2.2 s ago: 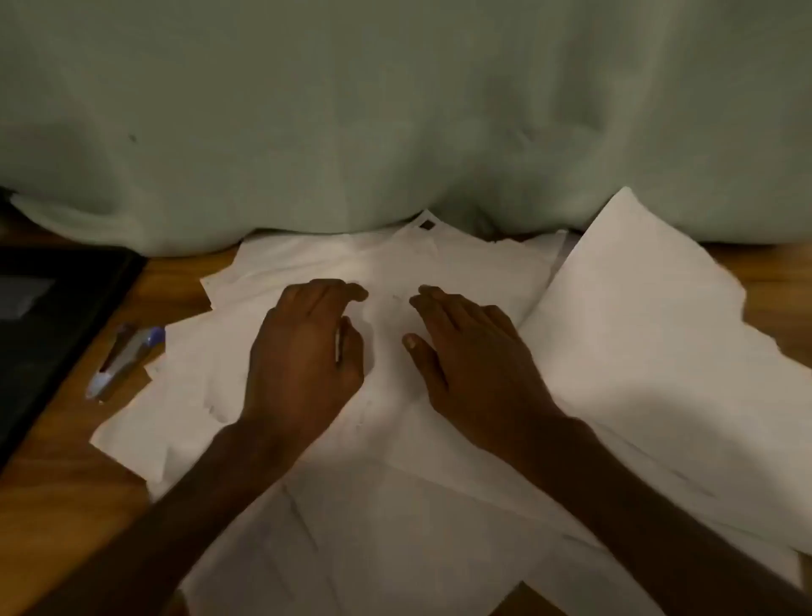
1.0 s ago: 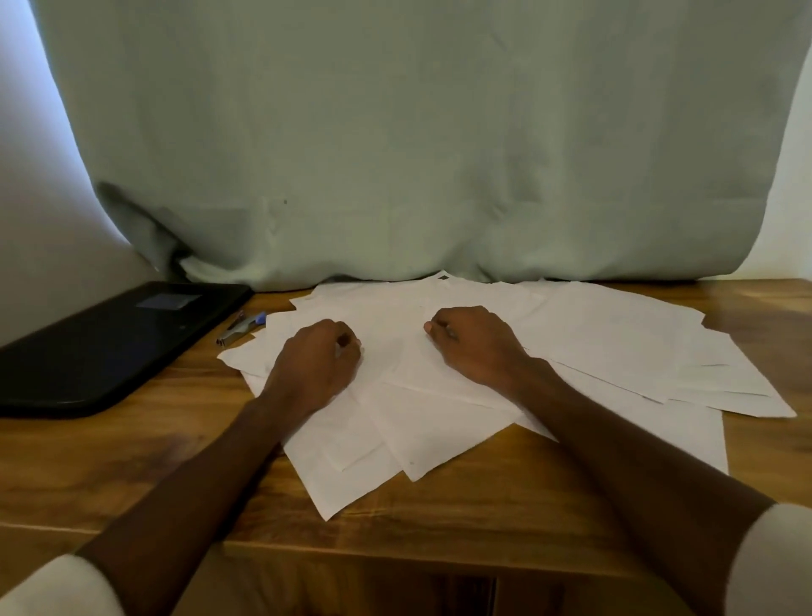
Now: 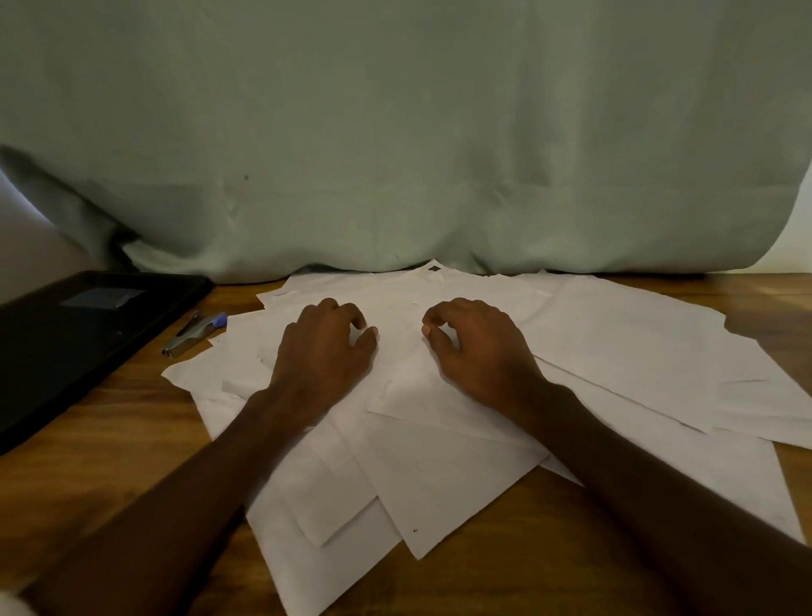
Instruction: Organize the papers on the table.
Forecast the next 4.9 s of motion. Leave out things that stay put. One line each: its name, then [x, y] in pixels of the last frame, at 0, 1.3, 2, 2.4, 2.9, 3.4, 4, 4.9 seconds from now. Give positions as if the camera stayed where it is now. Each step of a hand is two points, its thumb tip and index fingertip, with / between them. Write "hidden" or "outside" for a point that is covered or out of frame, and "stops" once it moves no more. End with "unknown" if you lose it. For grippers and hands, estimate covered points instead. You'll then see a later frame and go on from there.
white printed sheet with short text: [438, 368] [461, 385] [456, 395] [448, 405] [357, 206] [384, 288] [406, 291] [314, 290]
left hand: [373, 325]/[363, 330] [387, 342]/[377, 320] [409, 352]/[381, 313] [403, 329]/[373, 311] [305, 207]/[354, 225] [331, 262]/[332, 238] [345, 265]/[346, 250] [258, 268]/[258, 268]
right hand: [430, 324]/[427, 324] [486, 313]/[461, 298] [445, 341]/[484, 316] [449, 346]/[481, 331] [413, 241]/[379, 197] [413, 242]/[429, 211] [469, 265]/[479, 251] [451, 321]/[480, 332]

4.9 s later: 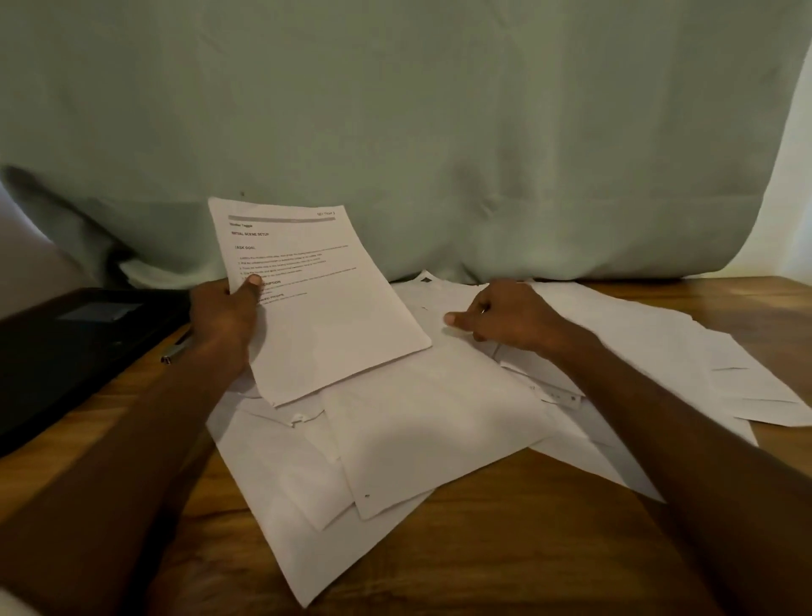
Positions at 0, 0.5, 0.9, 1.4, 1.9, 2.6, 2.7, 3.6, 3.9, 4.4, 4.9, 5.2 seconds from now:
white printed sheet with short text: [311, 298] [323, 300] [321, 288] [361, 329] [366, 365] [300, 365] [295, 356] [323, 298] [330, 296] [351, 319] [388, 187] [400, 189]
off-white printed sheet: [438, 413] [438, 414] [468, 348] [416, 241] [397, 253] [368, 287] [369, 273] [219, 248] [227, 248] [256, 249] [296, 233] [306, 200]
white printed sheet: hidden hidden hidden hidden hidden hidden hidden [383, 327] [378, 337] [429, 331] [431, 256] [415, 284]
left hand: [257, 276]/[256, 277] [264, 272]/[265, 269] [271, 279]/[270, 265] [308, 248]/[332, 251] [347, 283]/[346, 257] [287, 268]/[272, 246] [309, 280]/[256, 244] [213, 282]/[200, 265] [214, 287]/[204, 270] [237, 275]/[227, 255] [312, 269]/[305, 245] [336, 264]/[343, 252]
right hand: [443, 322]/[471, 333] [424, 359]/[466, 341] [458, 311]/[478, 296] [420, 323]/[404, 292] [382, 329]/[380, 271] [459, 278]/[465, 295] [459, 277]/[458, 291] [444, 307]/[439, 297] [416, 323]/[447, 339] [480, 313]/[500, 275] [406, 298]/[380, 227] [358, 335]/[348, 314]

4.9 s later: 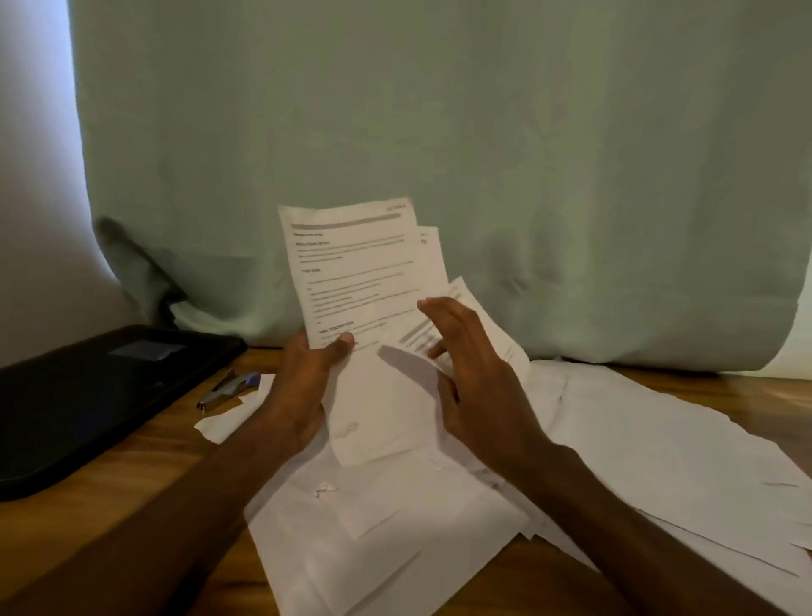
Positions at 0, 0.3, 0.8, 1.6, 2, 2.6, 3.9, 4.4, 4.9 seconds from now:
white printed sheet with short text: [431, 267] [444, 271] [454, 253] hidden hidden [362, 288] [369, 290] [381, 311] [398, 343]
off-white printed sheet: [362, 318] [376, 298] [366, 298] [330, 337] [311, 315] [311, 329] [284, 300] [284, 307] [312, 320]
white printed sheet: [469, 337] [452, 361] [456, 340] [492, 377] [524, 406] [541, 406] stops
white printed sheet: hidden hidden hidden hidden [395, 399] [396, 407] [520, 302] [532, 359] [485, 428]
left hand: [354, 335]/[348, 312] [378, 335]/[384, 322] [374, 352]/[370, 323] [282, 331]/[290, 329] [274, 335]/[270, 325] [269, 354]/[274, 342] [284, 329]/[285, 310] [275, 332]/[283, 317] [291, 339]/[287, 324]
right hand: [441, 372]/[424, 306] [391, 405]/[385, 384] [381, 403]/[387, 375] [554, 355]/[560, 363] [584, 377]/[602, 354] [426, 426]/[424, 417] [523, 356]/[520, 334] [553, 385]/[629, 314] [461, 407]/[484, 418]

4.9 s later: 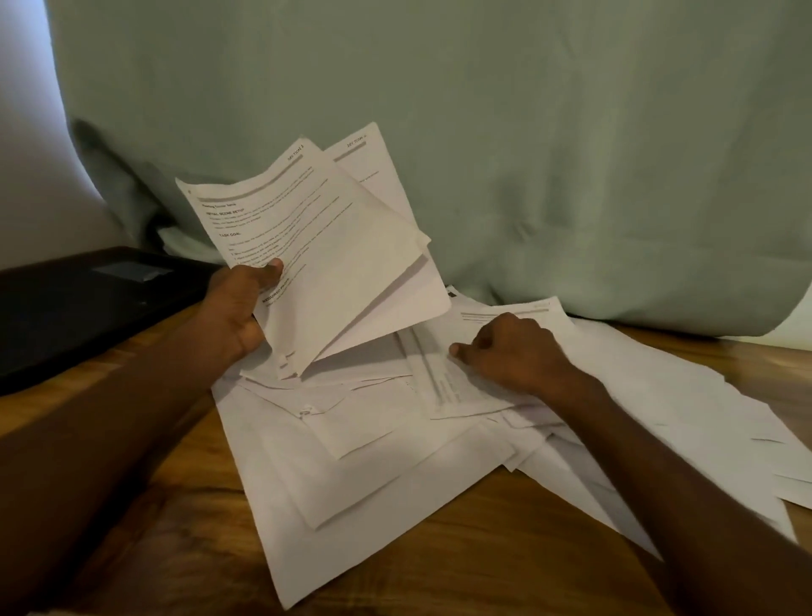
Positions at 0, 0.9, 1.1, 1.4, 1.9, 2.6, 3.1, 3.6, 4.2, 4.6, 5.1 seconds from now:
white printed sheet with short text: [393, 279] [427, 357] [428, 358] [438, 364] [388, 325] [392, 333] [370, 325] [370, 306] [352, 198] [408, 304] [370, 240]
off-white printed sheet: [304, 248] [342, 260] [346, 260] [358, 257] [295, 243] [303, 250] [283, 253] [275, 251] [238, 221] [318, 253] [271, 238]
white printed sheet: [533, 318] [533, 318] [533, 318] [533, 318] [580, 363] [664, 467] stops
white printed sheet: [476, 368] [493, 403] [500, 404] [504, 408] [497, 425] [488, 343] [529, 354] [625, 363] stops
white printed sheet: hidden hidden hidden hidden hidden hidden [409, 344] [409, 344] [392, 276] [515, 242] [517, 252]
left hand: [281, 265]/[278, 251] [321, 269]/[313, 248] [320, 267]/[314, 245] [327, 268]/[324, 245] [273, 251]/[264, 236] [280, 253]/[270, 239] [250, 259]/[243, 251] [243, 259]/[231, 249] [241, 252]/[255, 250] [290, 259]/[290, 249] [260, 264]/[264, 253]
right hand: [453, 346]/[476, 359] [461, 363]/[460, 330] [456, 365]/[455, 337] [450, 364]/[452, 337] [441, 355]/[477, 336] [523, 293]/[526, 290] [568, 323]/[600, 290] [429, 360]/[435, 337] [475, 282]/[468, 292] [537, 277]/[532, 271] [522, 301]/[519, 286]

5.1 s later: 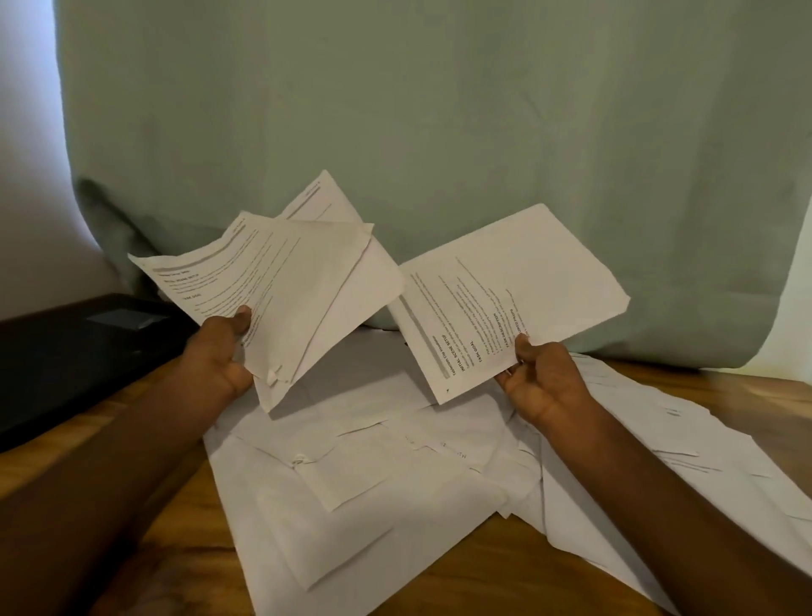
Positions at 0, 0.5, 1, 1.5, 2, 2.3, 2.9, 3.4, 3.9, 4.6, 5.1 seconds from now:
white printed sheet with short text: [362, 286] [346, 261] [338, 271] [363, 296] [444, 284] [541, 323] [408, 330] [394, 274] [420, 283] [438, 298] [410, 285]
off-white printed sheet: [266, 286] [244, 275] [242, 279] [268, 286] [344, 271] [424, 307] [316, 297] [297, 277] [321, 270] [343, 282] [334, 295]
white printed sheet: [501, 298] [404, 335] [383, 401] [394, 422] [360, 456] stops
sheet titled Finalize Oil Bottle Refill: hidden hidden hidden hidden hidden hidden [444, 377] [431, 376] [536, 318] [613, 256] [446, 397]
left hand: [255, 311]/[259, 301] [234, 304]/[235, 289] [234, 312]/[236, 301] [249, 309]/[252, 304] [329, 304]/[337, 290] [403, 341]/[406, 328] [302, 329]/[307, 316] [294, 314]/[291, 299] [319, 312]/[322, 297] [326, 306]/[322, 293] [322, 320]/[316, 301]
right hand: [509, 341]/[506, 327] [421, 357]/[425, 400] [396, 380]/[395, 404] [433, 390]/[464, 393] [458, 360]/[458, 360] [517, 408]/[512, 402] [439, 375]/[462, 376] [506, 333]/[507, 332] [597, 280]/[588, 262] [591, 173]/[585, 183] [528, 340]/[533, 329]

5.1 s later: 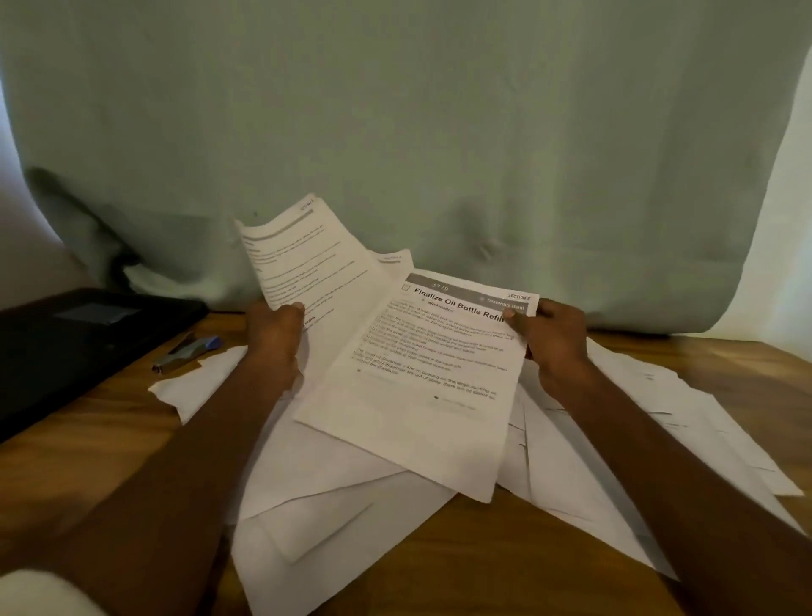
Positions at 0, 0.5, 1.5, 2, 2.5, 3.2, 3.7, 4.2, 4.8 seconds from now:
white printed sheet with short text: [387, 267] hidden hidden hidden [351, 309] [383, 279] [404, 272] [386, 272] [366, 272]
off-white printed sheet: [311, 279] [315, 266] [252, 292] [279, 314] [242, 292] [306, 295] [327, 298] [300, 285] [300, 285]
sheet titled Finalize Oil Bottle Refill: [425, 375] [423, 380] [673, 356] stops
white printed sheet: hidden hidden [437, 413] [453, 432] [438, 430] [482, 289] [503, 291] [533, 315] [566, 353]
left hand: [299, 306]/[292, 287] [319, 299]/[310, 278] [244, 325]/[252, 316] [257, 312]/[236, 317] [242, 326]/[247, 322] [308, 333]/[306, 313] [329, 324]/[331, 313] [302, 298]/[309, 299] [280, 328]/[291, 312]
right hand: [504, 316]/[508, 305] [498, 318]/[500, 306] [422, 378]/[417, 367] [426, 404]/[420, 371] [438, 393]/[433, 371] [528, 270]/[514, 264] [530, 289]/[523, 278] [589, 325]/[607, 317] [393, 380]/[410, 335]

